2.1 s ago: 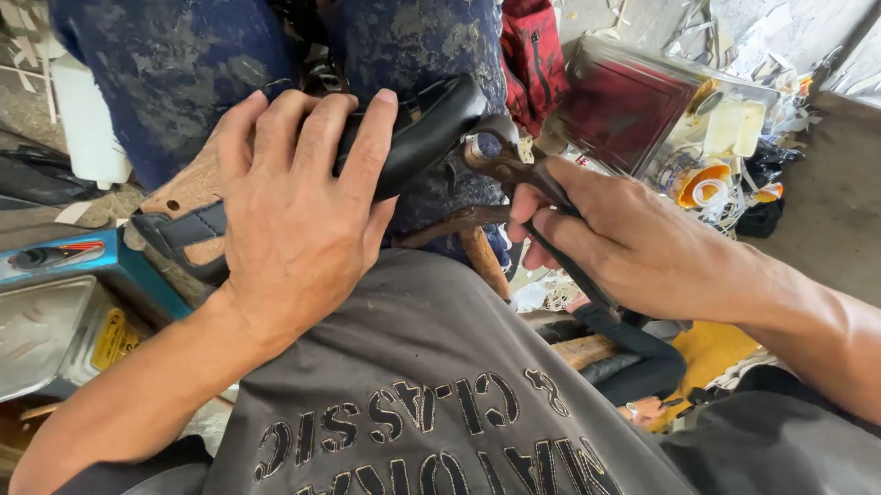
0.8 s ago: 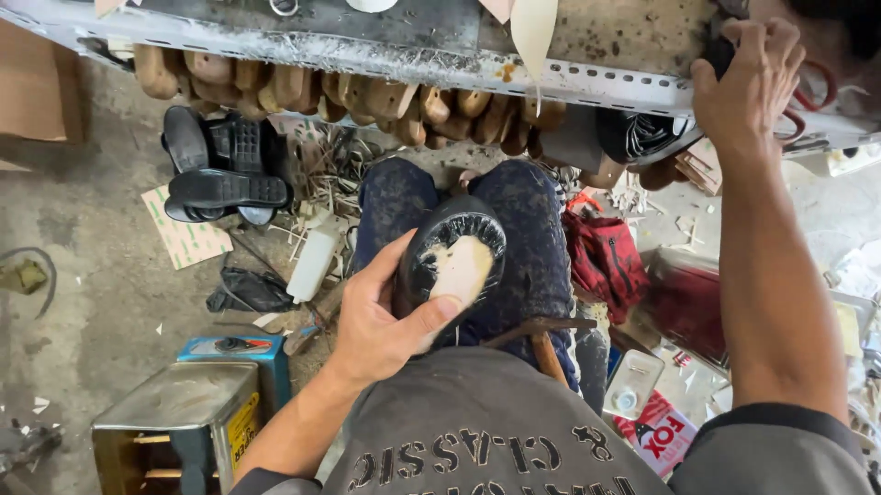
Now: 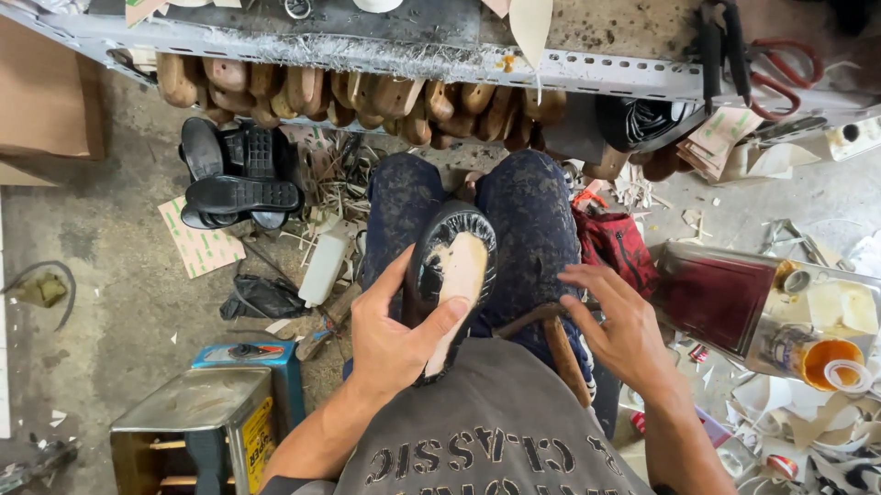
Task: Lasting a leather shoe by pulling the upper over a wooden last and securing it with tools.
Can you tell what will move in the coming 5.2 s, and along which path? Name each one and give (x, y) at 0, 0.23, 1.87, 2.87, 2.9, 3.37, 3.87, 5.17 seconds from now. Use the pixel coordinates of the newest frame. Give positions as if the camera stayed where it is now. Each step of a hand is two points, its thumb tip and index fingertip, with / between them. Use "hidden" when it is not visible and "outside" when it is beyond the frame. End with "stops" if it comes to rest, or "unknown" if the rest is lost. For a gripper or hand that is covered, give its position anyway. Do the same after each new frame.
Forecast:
black leather shoe on wooden last: (452, 282) (444, 277) (551, 280) (545, 318) (547, 317) (561, 272) (610, 269) (440, 215)
wooden-handled cobbler's hammer: (560, 346) (561, 347) hidden hidden hidden (679, 57) stops
black rubber sole: (207, 461) (207, 461) (207, 461) (277, 403) (281, 399) (357, 337) (405, 226) (389, 206)
left hand: (464, 304)/(425, 246) (454, 309)/(413, 253) (207, 369)/(179, 341) unknown
right hand: (563, 298)/(558, 277) (549, 318)/(555, 295) (531, 264)/(493, 290) (540, 349)/(481, 327) (538, 343)/(482, 324) (566, 279)/(515, 293) (581, 268)/(547, 288) (476, 285)/(503, 232)

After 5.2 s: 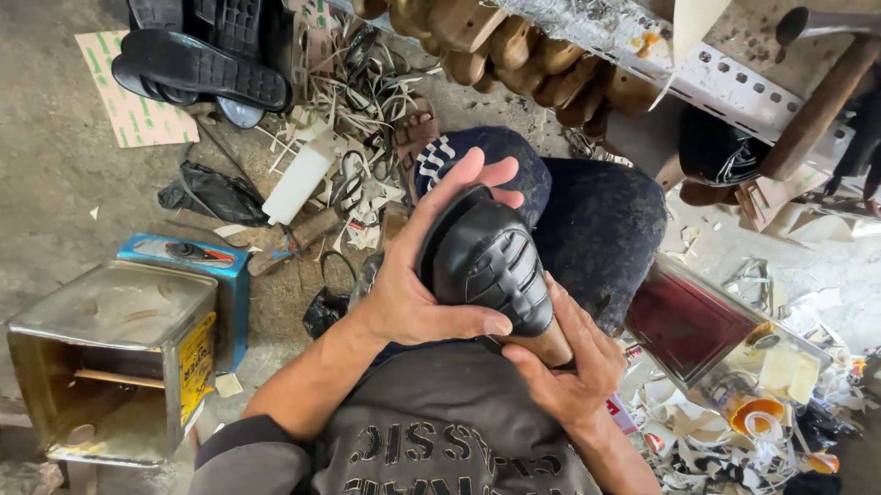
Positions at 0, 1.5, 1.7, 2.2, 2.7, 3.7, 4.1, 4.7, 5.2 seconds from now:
black leather shoe on wooden last: (498, 268) (492, 266) (490, 265) (492, 268) (555, 341) (636, 378) (617, 350) (618, 363) (572, 372)
black rubber sole: (438, 241) (436, 229) (434, 227) (435, 227) (530, 395) (681, 494) (658, 470) (656, 477) (607, 494)
left hand: (502, 325)/(475, 159) (498, 318)/(479, 160) (496, 314)/(477, 157) (498, 303)/(475, 163) (575, 476)/(461, 288) (633, 416)/(656, 388) (617, 403)/(644, 381) (600, 414)/(616, 384) (551, 412)/(567, 385)
right hand: (507, 345)/(555, 292) (508, 342)/(555, 291) (509, 340)/(555, 289) (515, 345)/(561, 294) (619, 274)/(567, 276) (633, 448)/(676, 449) (627, 442)/(676, 446) (596, 447)/(714, 406) (561, 454)/(607, 444)

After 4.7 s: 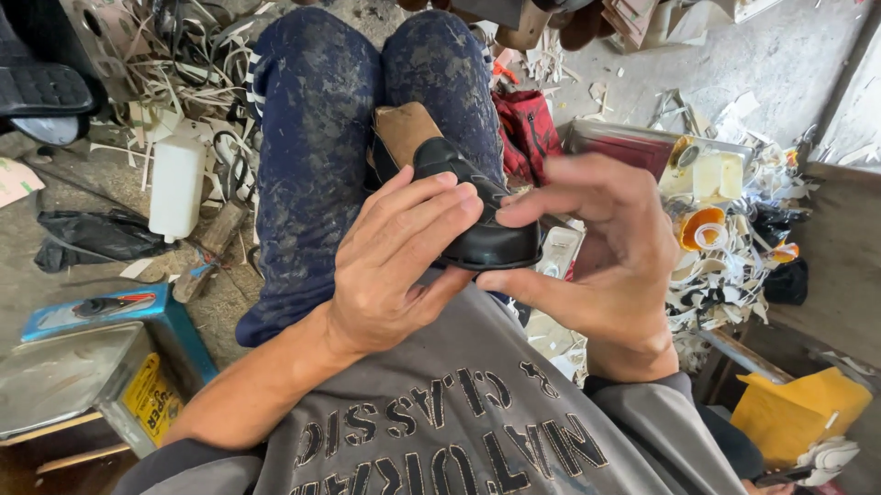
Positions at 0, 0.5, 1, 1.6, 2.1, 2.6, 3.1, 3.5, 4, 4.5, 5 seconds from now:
black leather shoe on wooden last: (461, 186) (416, 215) (424, 213) (418, 220) (361, 189) (388, 181) (375, 153) (397, 160) (399, 151) (412, 157) (413, 155)
black rubber sole: (489, 264) (434, 294) (438, 289) (434, 295) (389, 220) (417, 203) (399, 194) (415, 216) (416, 204) (406, 210) (399, 192)
left hand: (473, 250)/(471, 209) (418, 268)/(412, 230) (423, 268)/(412, 230) (426, 271)/(409, 232) (326, 289)/(257, 257) (387, 288)/(355, 222) (389, 271)/(358, 213) (385, 267)/(357, 210) (385, 264)/(361, 209) (391, 265)/(364, 211) (395, 263)/(368, 214)
right hand: (478, 284)/(557, 179) (440, 304)/(483, 274) (447, 310)/(502, 259) (444, 308)/(494, 213) (520, 123)/(507, 73) (420, 198)/(438, 117) (404, 176)/(406, 110) (459, 272)/(461, 190) (416, 213)/(442, 152) (393, 203)/(411, 172) (379, 176)/(400, 150)

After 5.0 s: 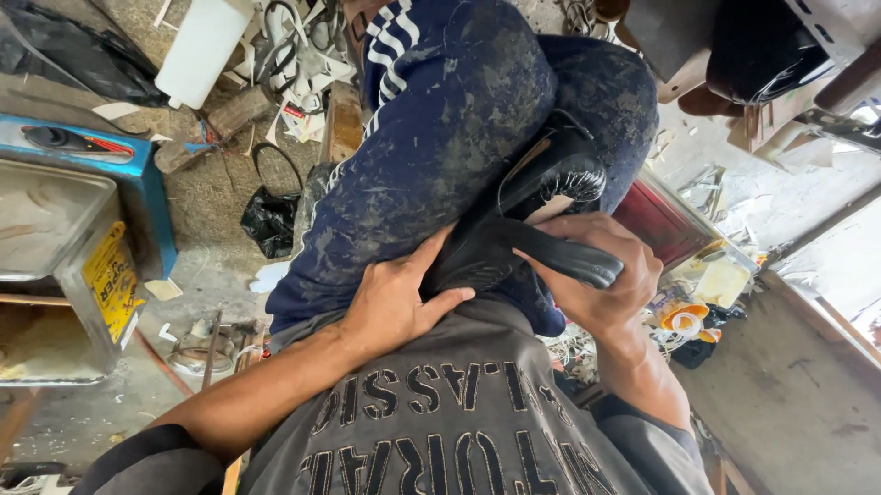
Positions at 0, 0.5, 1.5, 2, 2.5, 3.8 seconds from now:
black leather shoe on wooden last: (530, 193) (530, 211) (528, 182) (556, 198) (572, 178) (577, 159)
black rubber sole: (516, 245) (510, 317) (522, 234) (544, 237) (563, 219) (569, 199)
left hand: (464, 291)/(453, 225) (465, 289)/(460, 217) (470, 287)/(452, 219) (536, 281)/(516, 224) (565, 235)/(554, 200) (572, 204)/(563, 138)
right hand: (521, 243)/(568, 243) (525, 362)/(525, 348) (522, 240)/(610, 162) (518, 258)/(614, 138) (570, 250)/(609, 207) (565, 236)/(632, 149)

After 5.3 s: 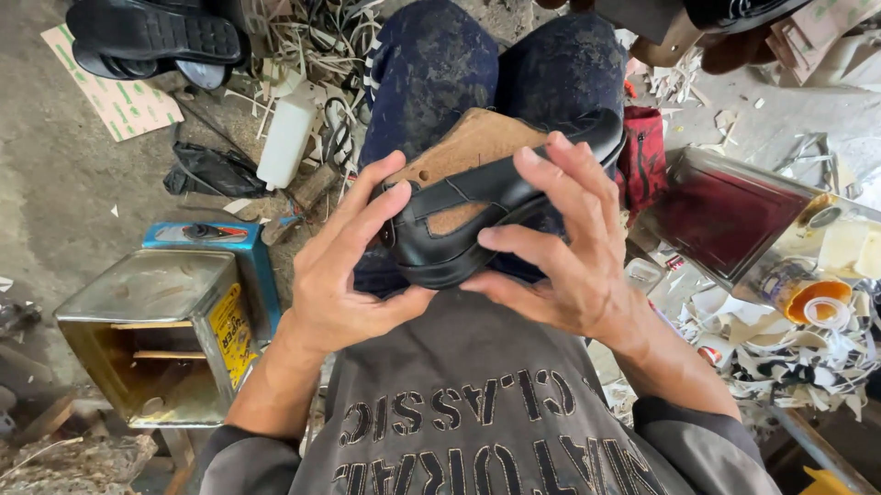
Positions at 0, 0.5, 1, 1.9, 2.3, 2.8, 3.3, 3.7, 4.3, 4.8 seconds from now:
black leather shoe on wooden last: (489, 186) (502, 191) (498, 206) (454, 154) (466, 155) (458, 153) (446, 154) (447, 157) (465, 157) (460, 158)
black rubber sole: (489, 245) (472, 282) (475, 299) (453, 198) (465, 192) (442, 201) (435, 193) (446, 192) (468, 190) (468, 190)
left hand: (429, 262)/(402, 189) (433, 267)/(422, 202) (445, 287)/(432, 223) (404, 228)/(397, 163) (435, 206)/(412, 156) (441, 204)/(414, 159) (443, 195)/(410, 161) (448, 190)/(415, 166) (455, 193)/(418, 167) (467, 194)/(409, 167)
right hand: (470, 280)/(489, 232) (469, 281)/(505, 266) (471, 296)/(505, 273) (476, 228)/(511, 148) (523, 209)/(570, 161) (461, 201)/(494, 195) (451, 188)/(486, 184) (459, 192)/(482, 143) (491, 187)/(535, 176) (493, 195)/(531, 108)

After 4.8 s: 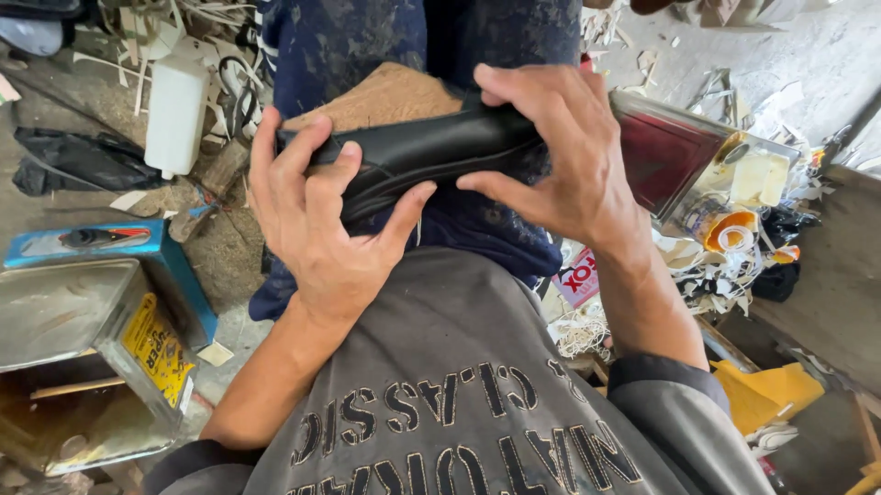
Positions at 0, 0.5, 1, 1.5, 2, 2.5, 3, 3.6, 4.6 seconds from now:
black leather shoe on wooden last: (413, 138) (449, 133) (448, 138) (456, 137) (463, 145) (467, 139) (474, 132) (480, 128) (481, 138)
black rubber sole: (427, 176) (486, 162) (489, 167) (486, 164) (507, 164) (511, 163) (523, 163) (535, 155) (530, 180)
left hand: (426, 180)/(352, 156) (481, 169)/(485, 96) (497, 167)/(488, 102) (496, 168)/(484, 109) (531, 172)/(516, 91) (541, 167)/(526, 91) (552, 163)/(541, 90) (554, 155)/(534, 95) (576, 178)/(541, 106)
right hand: (454, 177)/(492, 71) (502, 167)/(539, 138) (505, 167)/(541, 152) (488, 180)/(530, 84) (536, 169)/(568, 128) (542, 162)/(568, 154) (544, 164)/(578, 152) (540, 162)/(572, 143) (570, 181)/(602, 136)

